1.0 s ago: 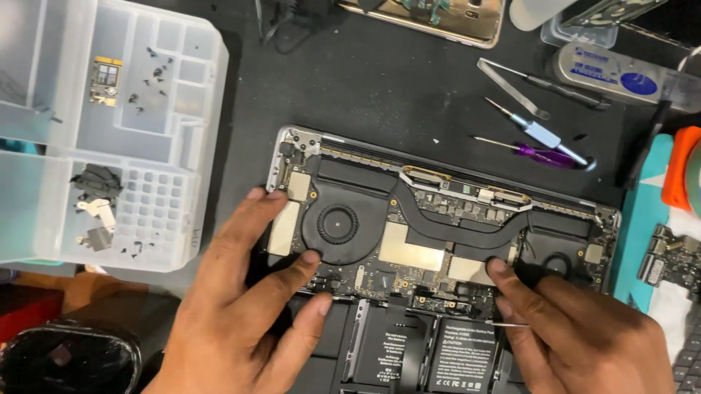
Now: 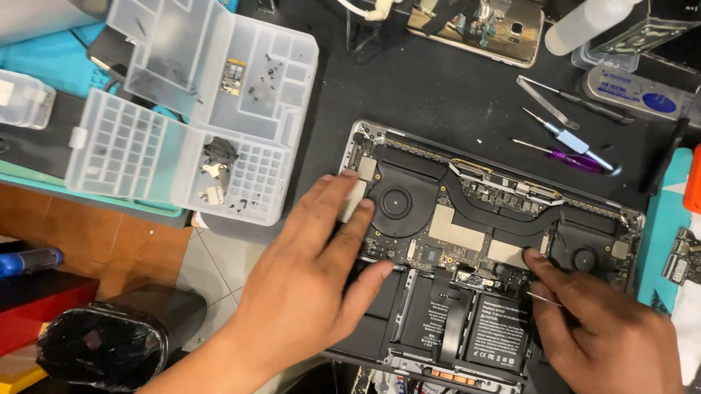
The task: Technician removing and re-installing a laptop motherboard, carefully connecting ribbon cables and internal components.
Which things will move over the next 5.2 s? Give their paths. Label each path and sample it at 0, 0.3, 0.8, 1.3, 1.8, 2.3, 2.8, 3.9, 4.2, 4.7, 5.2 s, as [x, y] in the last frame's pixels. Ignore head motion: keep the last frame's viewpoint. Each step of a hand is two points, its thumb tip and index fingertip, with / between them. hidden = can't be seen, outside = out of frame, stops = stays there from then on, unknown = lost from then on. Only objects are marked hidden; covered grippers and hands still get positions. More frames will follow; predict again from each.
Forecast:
thin metal pry tool: [544, 299] [544, 299] [546, 300] [549, 299] [550, 298] [549, 310] [502, 314] [417, 270] [413, 273] [421, 277] [429, 284]
left hand: [389, 267]/[370, 206] [385, 273]/[363, 215] [339, 285]/[338, 246] [349, 274]/[337, 222] [342, 279]/[334, 229] [312, 230]/[340, 205] [323, 291]/[338, 214] [311, 315]/[344, 212] [312, 314]/[347, 219] [313, 308]/[338, 220] [316, 306]/[331, 225]
right hand: [541, 296]/[534, 253] [539, 296]/[532, 250] [537, 288]/[531, 250] [535, 288]/[530, 252] [534, 290]/[535, 254] [572, 333]/[558, 313] [523, 344]/[510, 315] [463, 317]/[433, 276] [464, 328]/[427, 278] [448, 323]/[432, 284] [448, 335]/[440, 289]

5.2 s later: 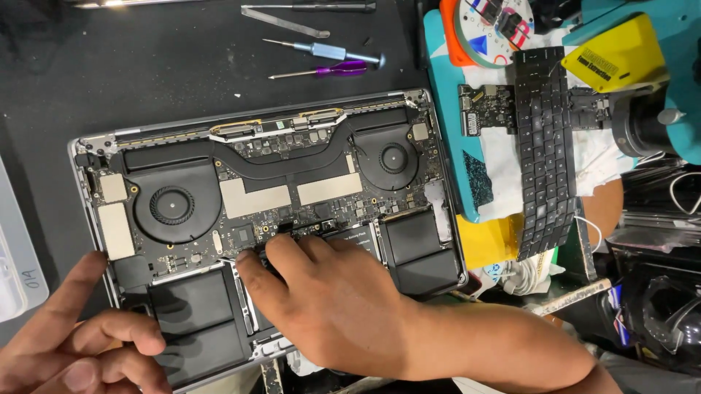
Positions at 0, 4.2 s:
left hand: [89, 360]/[101, 258] [117, 304]/[84, 245]
right hand: [275, 296]/[246, 258] outside

